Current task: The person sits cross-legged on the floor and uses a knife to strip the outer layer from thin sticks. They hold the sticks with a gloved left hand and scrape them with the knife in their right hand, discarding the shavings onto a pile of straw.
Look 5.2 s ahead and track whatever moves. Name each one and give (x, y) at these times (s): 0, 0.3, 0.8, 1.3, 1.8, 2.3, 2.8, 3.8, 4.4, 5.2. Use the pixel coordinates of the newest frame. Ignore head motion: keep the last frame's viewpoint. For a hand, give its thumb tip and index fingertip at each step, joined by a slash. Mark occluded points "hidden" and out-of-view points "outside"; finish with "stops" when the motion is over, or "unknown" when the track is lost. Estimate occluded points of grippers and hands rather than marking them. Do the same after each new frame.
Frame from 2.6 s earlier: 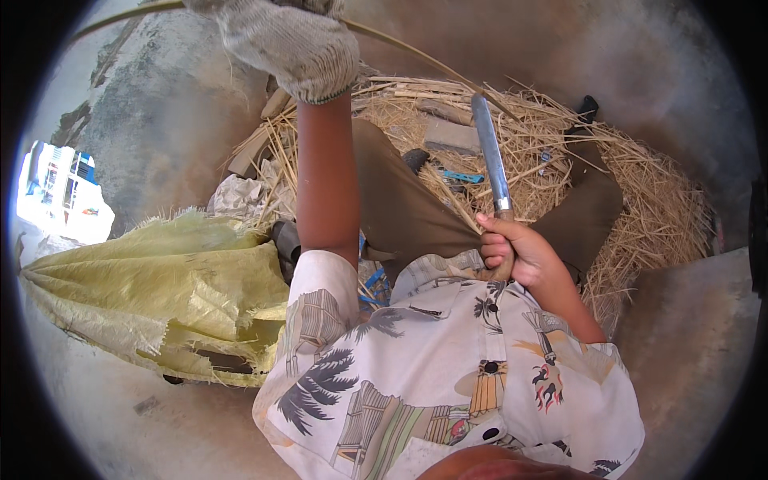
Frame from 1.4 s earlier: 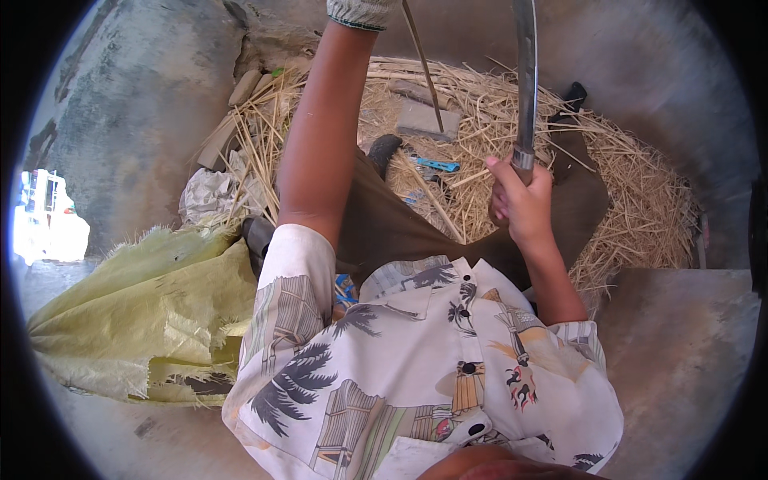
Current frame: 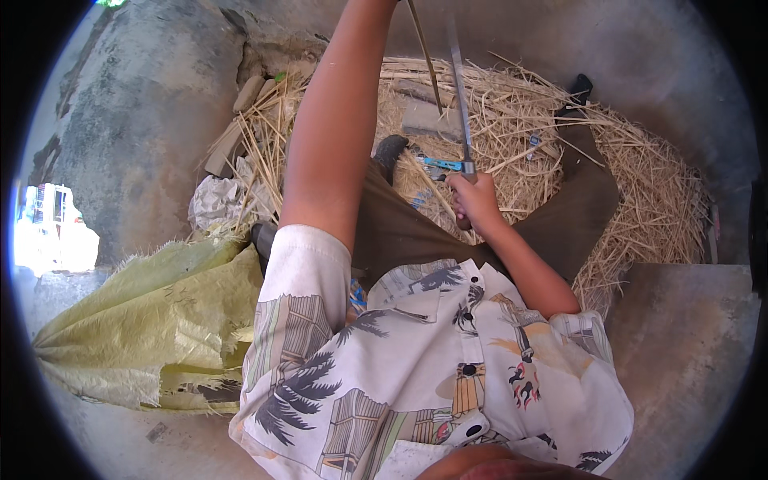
long steel knife: (464, 126) (473, 120) (460, 125) (463, 138) (463, 141) (500, 94) (463, 128) (453, 115) (447, 128) (445, 114)
thin bamboo stick: (415, 18) (419, 17) (416, 5) (430, 6) (426, 9) (427, 13) (401, 21) (427, 21) (420, 21) (408, 33)
right hand: (449, 181)/(459, 188) (456, 171)/(464, 180) (455, 173)/(467, 179) (453, 172)/(458, 178) (454, 162)/(460, 173) (475, 154)/(494, 166) (452, 166)/(458, 169) (456, 149)/(461, 157) (441, 162)/(450, 166) (439, 151)/(450, 155)

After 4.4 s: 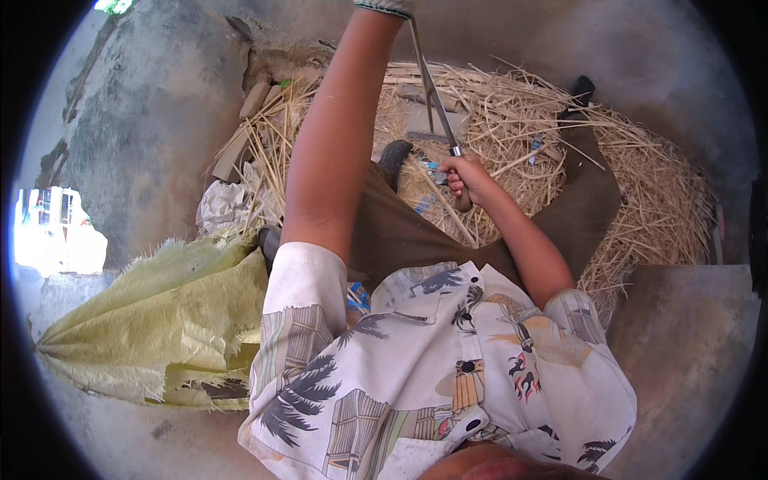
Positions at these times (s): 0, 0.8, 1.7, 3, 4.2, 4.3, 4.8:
long steel knife: (449, 132) (446, 119) (421, 102) (449, 157) (450, 159) (453, 160) (452, 166)
thin bamboo stick: (414, 29) (403, 41) (381, 21) (388, 30) (367, 1) (374, 6) (397, 29)
right hand: (443, 166)/(452, 170) (440, 155)/(451, 159) (430, 151)/(438, 158) (447, 176)/(449, 184) (450, 190)/(453, 194) (451, 192)/(452, 197) (452, 195)/(456, 200)

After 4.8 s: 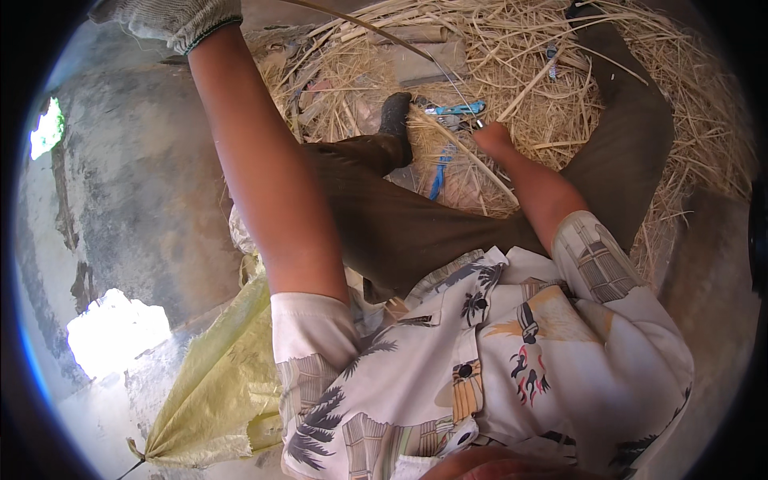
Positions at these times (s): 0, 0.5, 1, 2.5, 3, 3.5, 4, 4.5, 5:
long steel knife: (466, 102) (461, 96) (405, 57) (351, 38) (353, 56) (352, 68) (339, 78) (386, 87) (417, 73)
thin bamboo stick: (294, 4) (252, 24) (252, 31) (162, 27) (64, 121) (63, 146) (66, 233) (93, 194) (68, 192)
right hand: (475, 135)/(482, 139) (468, 127)/(476, 131) (418, 113)/(428, 122) (407, 141)/(421, 154) (417, 153)/(436, 166) (419, 172)/(435, 181) (421, 189)/(439, 198) (427, 191)/(444, 199) (449, 192)/(468, 201)

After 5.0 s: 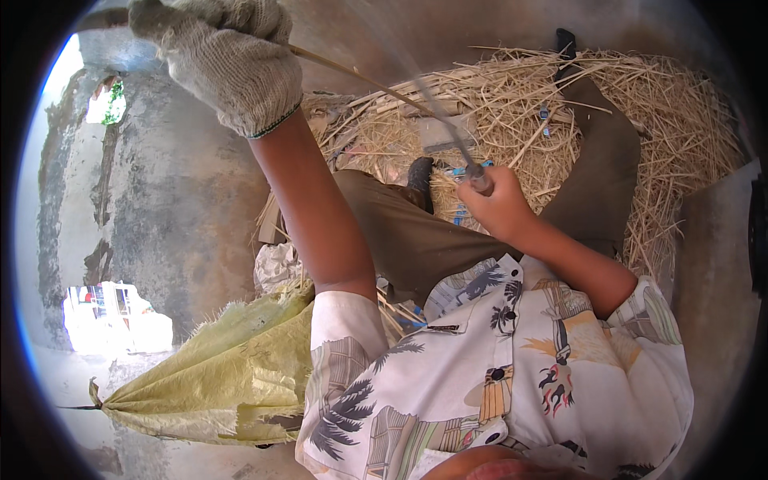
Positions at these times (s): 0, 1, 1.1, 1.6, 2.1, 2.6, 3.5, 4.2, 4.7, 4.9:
long steel knife: (438, 110) (434, 124) (445, 107) (422, 107) (445, 99) (406, 120) (420, 125) (388, 103) (437, 124) (411, 93)
thin bamboo stick: (300, 53) (293, 57) (287, 61) (296, 58) (270, 41) (298, 67) (272, 56) stops
left hand: (124, 32)/(215, 52) (125, 36)/(208, 54) (124, 42)/(206, 61) (132, 10)/(207, 35) (141, 28)/outside (148, 47)/(193, 15) (157, 47)/(185, 31) (172, 43)/(183, 30) (166, 45)/(182, 25) (169, 36)/(188, 15)
right hand: (461, 193)/(475, 204) (470, 202)/(487, 211) (472, 193)/(492, 206) (470, 195)/(487, 207) (467, 184)/(486, 198) (461, 182)/(473, 188) (444, 184)/(459, 187) (441, 166)/(454, 173) (452, 175)/(460, 186) (438, 160)/(449, 169)

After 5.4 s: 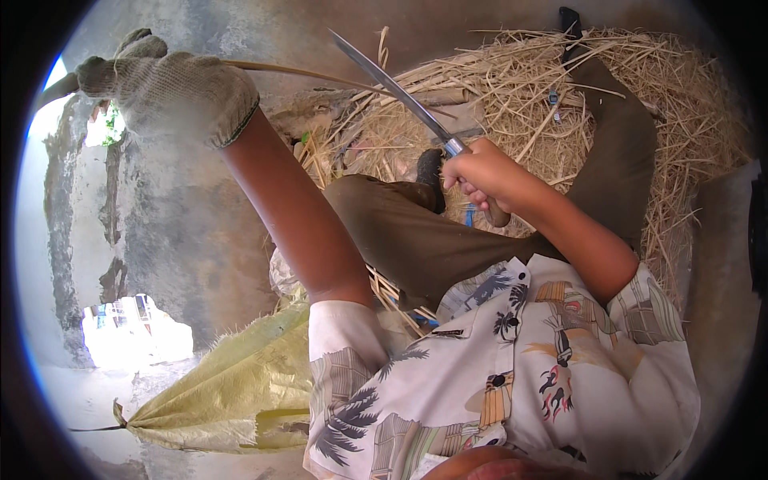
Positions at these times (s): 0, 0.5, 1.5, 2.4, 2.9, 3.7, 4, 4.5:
long steel knife: (426, 120) (429, 120) (428, 115) (437, 124) (433, 118) (436, 123) (449, 128) (440, 125)
thin bamboo stick: (246, 65) (251, 80) (252, 83) (272, 83) (276, 81) (285, 76) (291, 54) (298, 82)
left hand: (141, 61)/(152, 44) (120, 83)/(136, 65) (125, 89)/(137, 75) (118, 88)/(120, 78) unknown
right hand: (449, 175)/(459, 181) (446, 176)/(455, 185) (446, 149)/(454, 158) (447, 162)/(452, 165) (456, 157)/(464, 163) (456, 159)/(463, 170) (460, 159)/(468, 167) (458, 160)/(466, 164)

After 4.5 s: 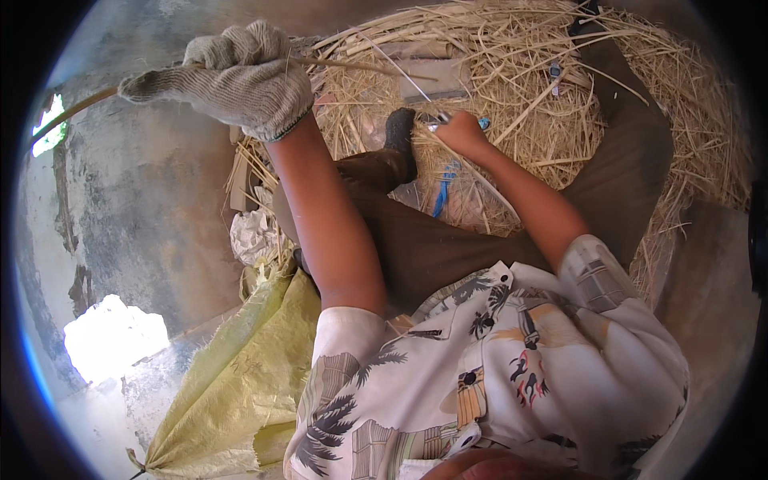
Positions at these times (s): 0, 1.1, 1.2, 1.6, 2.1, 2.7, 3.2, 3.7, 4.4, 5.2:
long steel knife: (418, 89) (509, 97) (510, 92) (469, 26) (429, 84) (411, 74) (440, 101) (439, 95) (447, 96) (409, 62)
thin bamboo stick: (228, 62) (160, 118) (176, 140) (211, 118) (233, 55) (227, 60) (231, 56) (223, 61) (224, 108) (260, 194)
left hand: (144, 123)/(218, 87) (100, 381)/(127, 349) (108, 394)/(133, 358) (91, 295)/(134, 231) (141, 117)/(204, 68) (124, 115)/(191, 84) (121, 119)/(198, 73) (126, 121)/(195, 83) (75, 239)/(115, 197) (141, 421)/(171, 415)
right hand: (436, 132)/(445, 134) (492, 97)/(492, 102) (494, 98)/(493, 104) (466, 70)/(474, 85) (449, 132)/(458, 140) (439, 137)/(451, 143) (441, 142)/(454, 141) (454, 142)/(463, 150) (450, 134)/(459, 138) (440, 116)/(449, 121)

